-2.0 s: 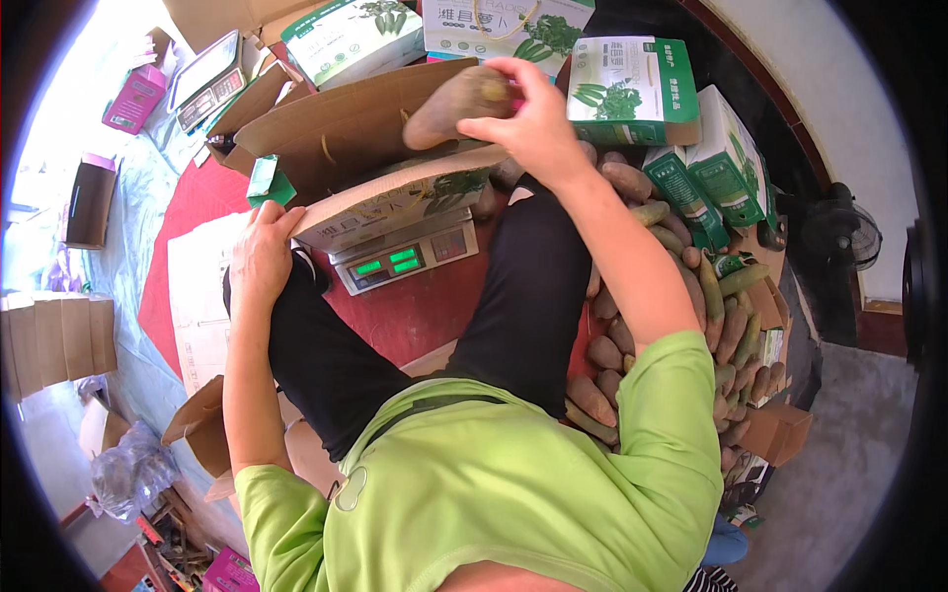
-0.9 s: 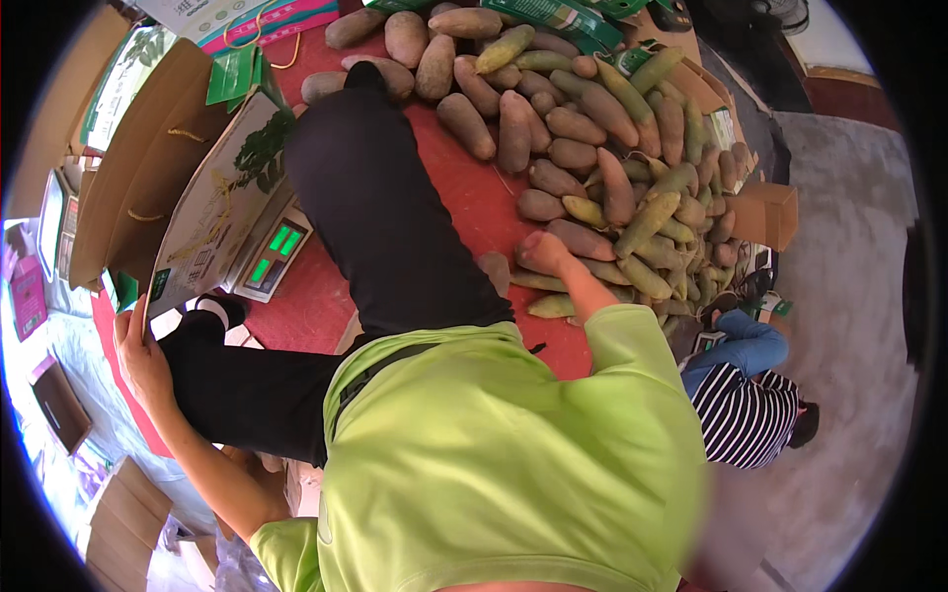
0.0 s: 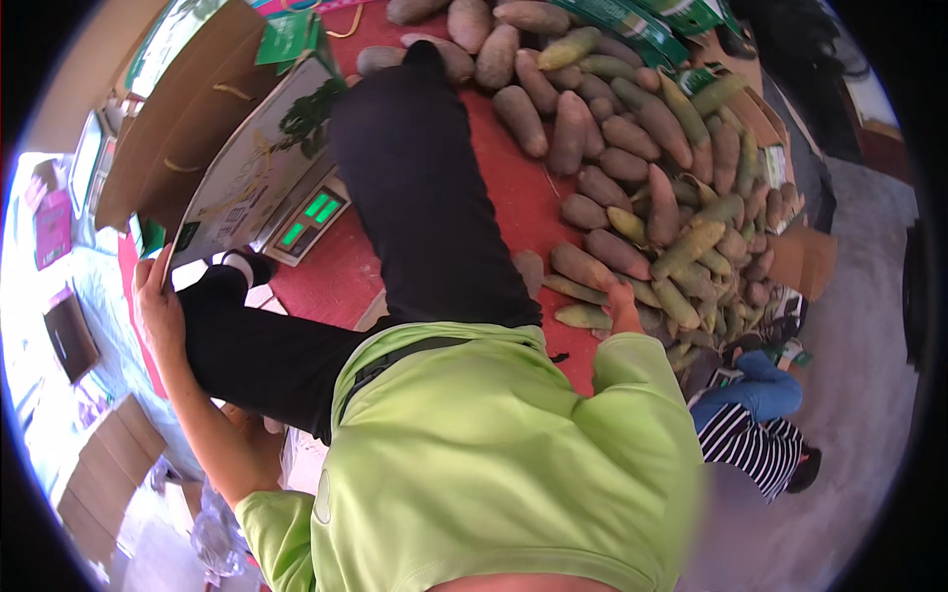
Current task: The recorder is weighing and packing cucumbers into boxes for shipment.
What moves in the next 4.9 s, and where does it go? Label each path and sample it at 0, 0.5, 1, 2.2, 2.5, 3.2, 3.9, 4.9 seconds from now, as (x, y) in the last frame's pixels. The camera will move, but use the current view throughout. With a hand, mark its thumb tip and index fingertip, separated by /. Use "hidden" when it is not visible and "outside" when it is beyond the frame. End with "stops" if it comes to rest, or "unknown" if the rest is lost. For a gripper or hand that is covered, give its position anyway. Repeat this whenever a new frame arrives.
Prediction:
white printed cardboard gift box: (222, 148) (225, 160) (203, 155) (181, 173) (204, 158) (224, 137) (218, 135) (208, 155)
reddish-brown radish: (582, 268) (559, 249) (533, 229) (164, 173) hidden hidden hidden hidden
long green radish: (689, 249) (689, 249) (689, 249) (689, 249) (689, 249) (689, 249) (683, 250) (670, 184)
right hand: (603, 283)/(620, 278) (587, 239)/(606, 237) (564, 210)/(581, 194) (179, 133)/(179, 102) (258, 50)/(254, 29) (556, 243)/(560, 241) (700, 232)/(724, 242) (660, 186)/(683, 175)

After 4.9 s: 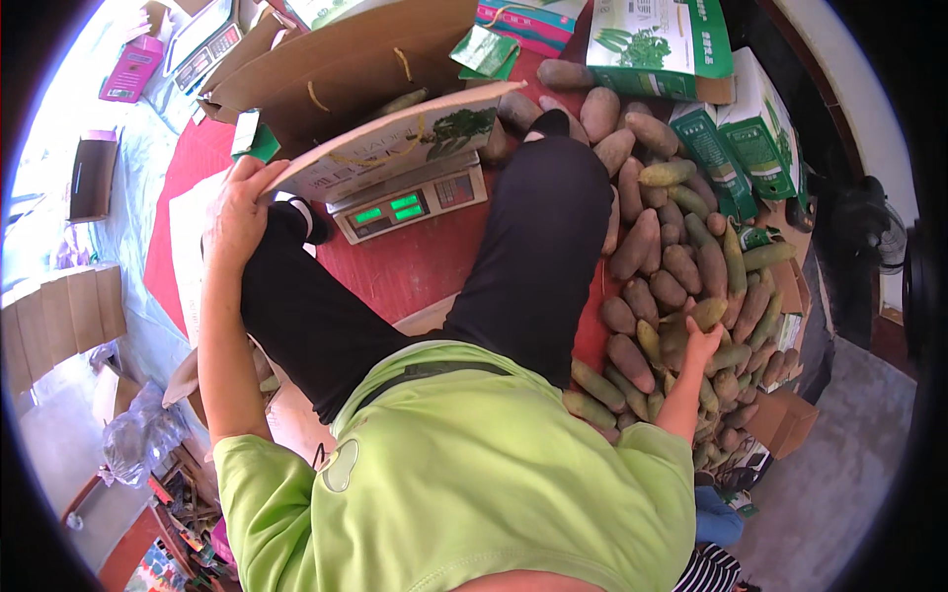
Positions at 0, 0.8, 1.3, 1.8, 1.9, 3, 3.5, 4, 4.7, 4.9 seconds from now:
long green radish: (696, 318) outside (404, 93) stops
yellow-green radish: (682, 399) (682, 399) (682, 399) (682, 399) (682, 399) (682, 399) (682, 399) (682, 399) (700, 386) (703, 392)
left hand: (267, 186)/(284, 161) (266, 190)/(286, 166) (267, 189)/(284, 163) (270, 183)/(279, 157) (263, 185)/(270, 157) (257, 176)/(259, 147) (256, 180)/(260, 149) (273, 181)/(275, 148) (275, 179)/(274, 148) (278, 180)/(280, 154)
right hand: (689, 317)/(710, 314) (416, 30)/outside (451, 60)/(455, 32) (600, 239)/(605, 230) (574, 274)/(580, 265) (628, 368)/(635, 365) (650, 364)/(654, 361) (655, 364)/(656, 363) (677, 352)/(682, 348) (696, 353)/(701, 351)

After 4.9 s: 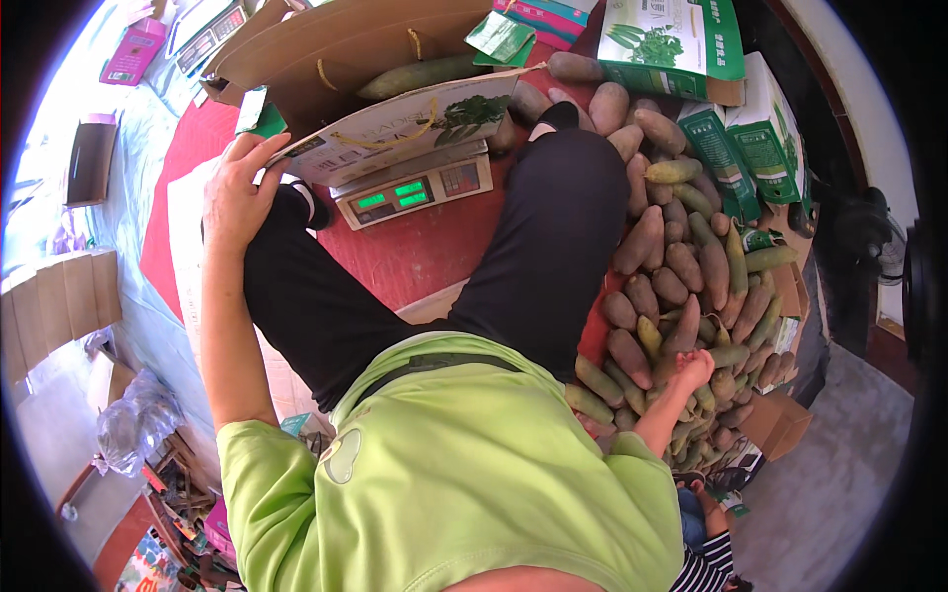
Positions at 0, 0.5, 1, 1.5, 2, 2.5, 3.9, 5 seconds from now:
white printed cardboard gift box: (378, 89) (374, 100) (369, 97) (358, 102) (362, 100) (365, 93) (381, 97) (154, 203)
yellow-green radish: (702, 391) (678, 204) (557, 12) (338, 111) (338, 111) (338, 111) (338, 111) hidden
left hand: (283, 162)/(286, 135) (274, 168)/(277, 142) (276, 171)/(278, 146) (274, 174)/(274, 149) (272, 166)/(271, 135) (274, 165)/(271, 135) (241, 129)/(261, 133) (109, 318)/(127, 289)
right hand: (697, 351)/(702, 349) (731, 225)/(736, 218) outside (485, 6)/outside (615, 185)/(614, 179) (603, 183)/(599, 176) (535, 60)/(521, 52) (229, 92)/(225, 77)

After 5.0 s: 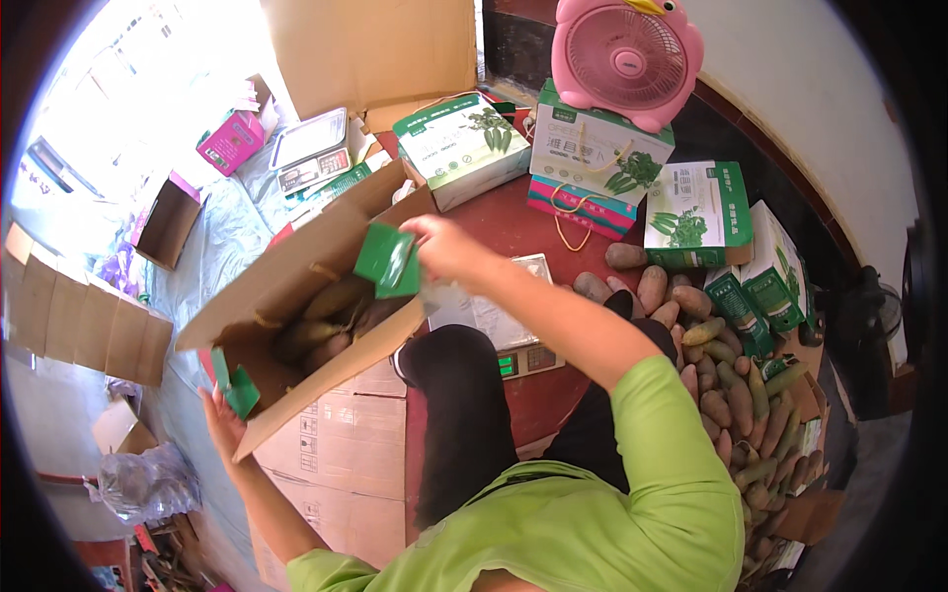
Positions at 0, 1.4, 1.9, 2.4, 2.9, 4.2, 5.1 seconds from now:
white printed cardboard gift box: (311, 318) (370, 493) stops
green and white cardboard gift box: (696, 212) (696, 212) (696, 212) (696, 212) (696, 212) (727, 250) (504, 243)
left hand: (200, 390)/(226, 373) (241, 423)/(232, 409) (437, 325)/(437, 309) (409, 321)/(405, 313) (406, 322)/(405, 312) (408, 327)/(405, 316) (406, 328)/(389, 267)
right hand: (409, 254)/(397, 236) (501, 251)/(487, 235) (665, 269)/(663, 261) (697, 280)/(703, 278) (706, 266)/(715, 273) (790, 246)/(793, 234) (613, 229)/(610, 228)

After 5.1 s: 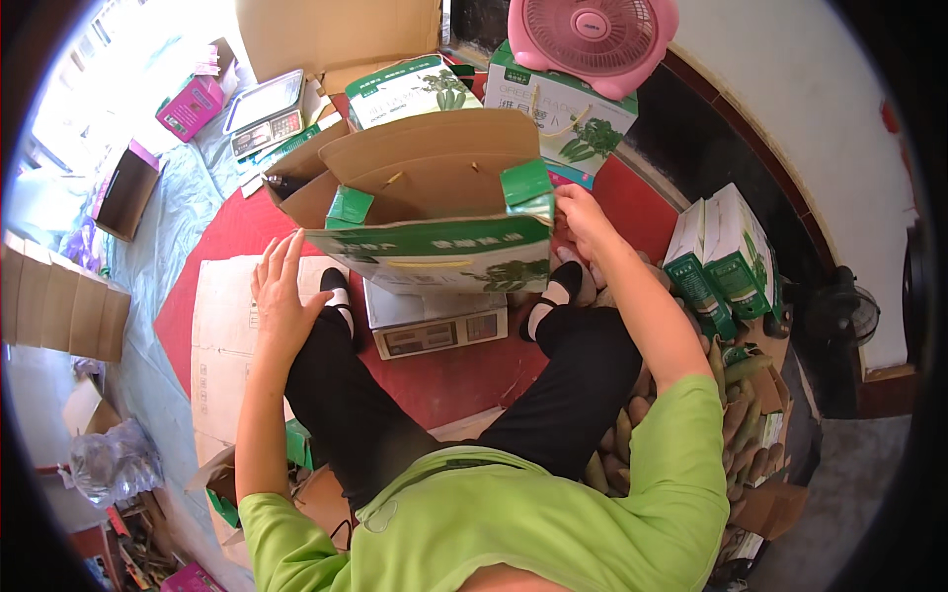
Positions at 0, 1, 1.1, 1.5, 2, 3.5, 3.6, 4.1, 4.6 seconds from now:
green and white cardboard gift box: (437, 207) (433, 236) (431, 234) (424, 240) (412, 242) (423, 248) (424, 248) (418, 243) (427, 250)
thick green radish: hidden hidden hidden (651, 458) (651, 458) (673, 359) (675, 312) (477, 227) hidden
left hand: (321, 296)/(300, 232) (342, 295)/(346, 286) (343, 297)/(345, 287) (332, 296)/(334, 286) (321, 293)/(324, 282) (355, 298)/(357, 290) (356, 299)/(358, 291) (356, 297)/(357, 289) (351, 291)/(353, 282)
right hand: (552, 195)/(550, 194) (571, 233)/(565, 222) (589, 253)/(584, 244) (566, 389)/(568, 382) (593, 435)/(596, 429) (681, 366)/(700, 354) (692, 323)/(714, 306) (468, 233)/(473, 197) (621, 270)/(623, 252)

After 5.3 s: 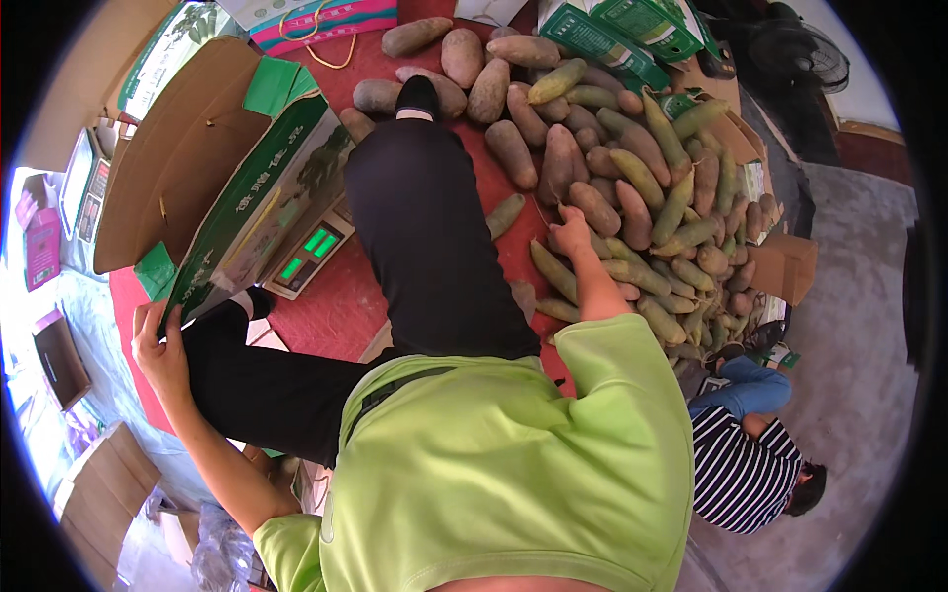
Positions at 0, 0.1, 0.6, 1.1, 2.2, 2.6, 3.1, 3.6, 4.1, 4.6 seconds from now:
green and white cardboard gift box: (222, 178) (222, 181) (224, 180) (211, 192) (211, 185) (228, 184) (225, 185) (225, 185) (225, 186) (205, 198)
small green radish: (595, 243) (595, 243) (590, 242) (559, 147) hidden hidden hidden hidden hidden hidden
slender green radish: hidden hidden hidden hidden hidden (632, 261) (632, 261) (632, 261) (621, 252) (579, 141)
right hand: (551, 225)/(561, 208) (540, 220)/(550, 200) (559, 201)/(559, 196) (618, 135)/(620, 129) (499, 82)/(494, 76) (564, 255)/(561, 254) (585, 260)/(585, 259) (600, 265)/(600, 264) (619, 245)/(615, 228) (625, 147)/(637, 128)

